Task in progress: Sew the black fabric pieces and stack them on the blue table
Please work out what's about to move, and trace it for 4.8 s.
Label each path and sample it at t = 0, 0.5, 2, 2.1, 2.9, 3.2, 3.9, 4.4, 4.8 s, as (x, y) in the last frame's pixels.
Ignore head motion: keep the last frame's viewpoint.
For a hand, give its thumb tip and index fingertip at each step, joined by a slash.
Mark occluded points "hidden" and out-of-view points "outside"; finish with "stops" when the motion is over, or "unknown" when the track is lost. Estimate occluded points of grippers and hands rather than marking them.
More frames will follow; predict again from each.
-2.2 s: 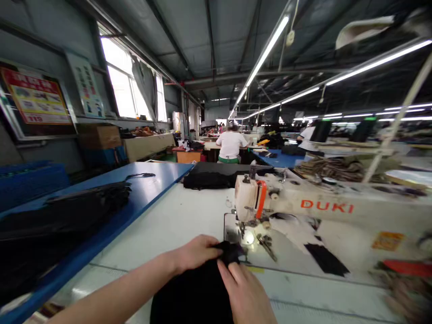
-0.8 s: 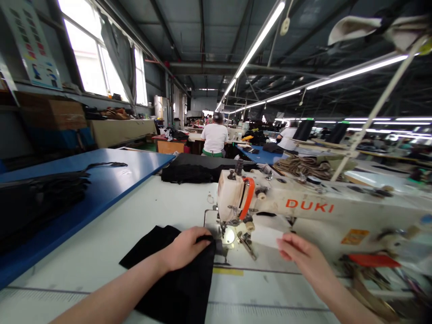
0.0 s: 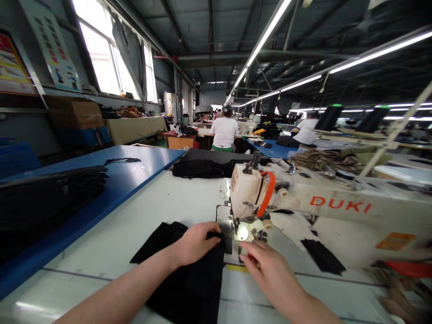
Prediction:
black fabric panel: (186, 277) (191, 280) (199, 276) (200, 273) (201, 262) (201, 254) (203, 247) (181, 287) (170, 296)
left hand: (217, 239)/(221, 238) (223, 242)/(227, 241) (231, 249)/(241, 242) (232, 245)/(241, 238) (232, 242)/(240, 235) (232, 239)/(239, 232) (232, 233)/(238, 228) (211, 256)/(223, 245) (173, 253)/(169, 246)
right hand: (245, 255)/(239, 250) (245, 266)/(235, 265) (247, 245)/(241, 249) (247, 243)/(242, 247) (248, 243)/(241, 245) (249, 243)/(243, 246) (251, 242)/(244, 246) (242, 262)/(233, 265) (245, 289)/(230, 285)

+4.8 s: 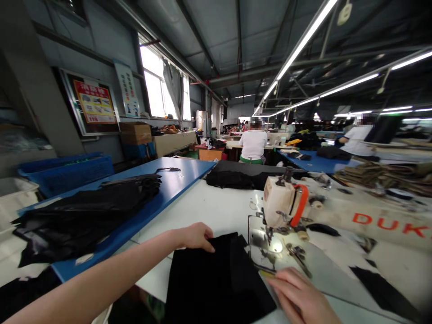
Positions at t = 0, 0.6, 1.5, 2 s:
black fabric panel: (213, 281) (217, 250) (213, 239) (210, 233)
left hand: (214, 247)/(211, 241) (206, 264)/(209, 265) (166, 235)/(164, 219) (229, 248)/(225, 255)

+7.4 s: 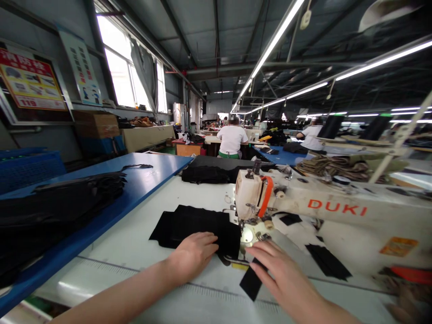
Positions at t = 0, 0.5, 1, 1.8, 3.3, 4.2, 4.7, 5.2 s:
black fabric panel: (197, 229) (214, 229) (217, 228) (218, 223) stops
small black fabric patch: (253, 280) (253, 280) (253, 280) (250, 263) (243, 241) (250, 243) (244, 242) (247, 243)
left hand: (214, 251)/(220, 250) (242, 249)/(246, 249) (234, 250)/(244, 246) (236, 236)/(241, 239) (235, 232)/(240, 235) (238, 248)/(248, 245) (236, 239)/(246, 240) (238, 244)/(246, 245)
right hand: (255, 263)/(246, 256) (261, 242)/(259, 251) (260, 233)/(254, 234) (259, 269)/(250, 260) (253, 251)/(244, 243) (261, 254)/(258, 263) (259, 253)/(248, 247) (259, 254)/(255, 261)

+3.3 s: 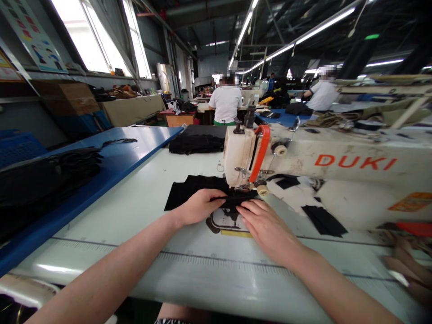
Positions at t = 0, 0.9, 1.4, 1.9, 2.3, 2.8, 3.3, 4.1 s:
left hand: (224, 200)/(231, 203) (227, 216)/(239, 212) (226, 207)/(237, 207) (228, 212)/(237, 212) (229, 215)/(237, 212) (230, 211)/(236, 210) (231, 204)/(229, 210) (231, 204)/(230, 210)
right hand: (245, 217)/(236, 210) (253, 219)/(249, 228) (251, 219)/(239, 213) (250, 220)/(246, 227) (258, 215)/(252, 217) (246, 214)/(237, 209) (252, 208)/(245, 206) (246, 219)/(237, 216)

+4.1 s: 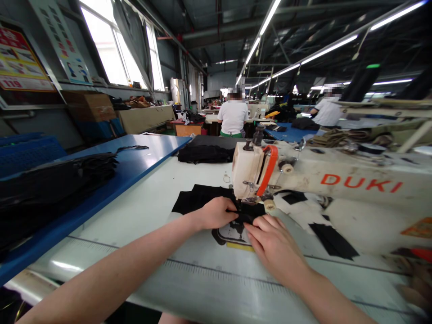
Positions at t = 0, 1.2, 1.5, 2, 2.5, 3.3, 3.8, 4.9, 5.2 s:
left hand: (237, 215)/(236, 222) (236, 226)/(240, 224) (236, 225)/(241, 223) (237, 225)/(241, 223) (237, 225)/(240, 223) (236, 226)/(240, 223) (237, 224)/(240, 223) (233, 228)/(241, 222) (233, 222)/(241, 218)
right hand: (252, 233)/(243, 228) (252, 229)/(241, 224) (253, 229)/(242, 225) (252, 229)/(242, 225) (252, 231)/(242, 224) (253, 230)/(241, 223) (253, 230)/(242, 224) (252, 231)/(243, 223) (251, 226)/(242, 217)

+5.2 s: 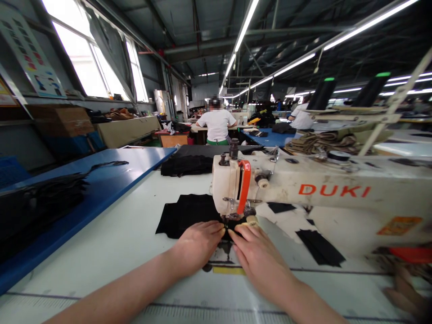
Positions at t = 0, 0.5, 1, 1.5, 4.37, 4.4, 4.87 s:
left hand: (220, 241)/(227, 235) (220, 240)/(227, 233) (220, 238)/(226, 232) (220, 238)/(227, 231) outside outside outside

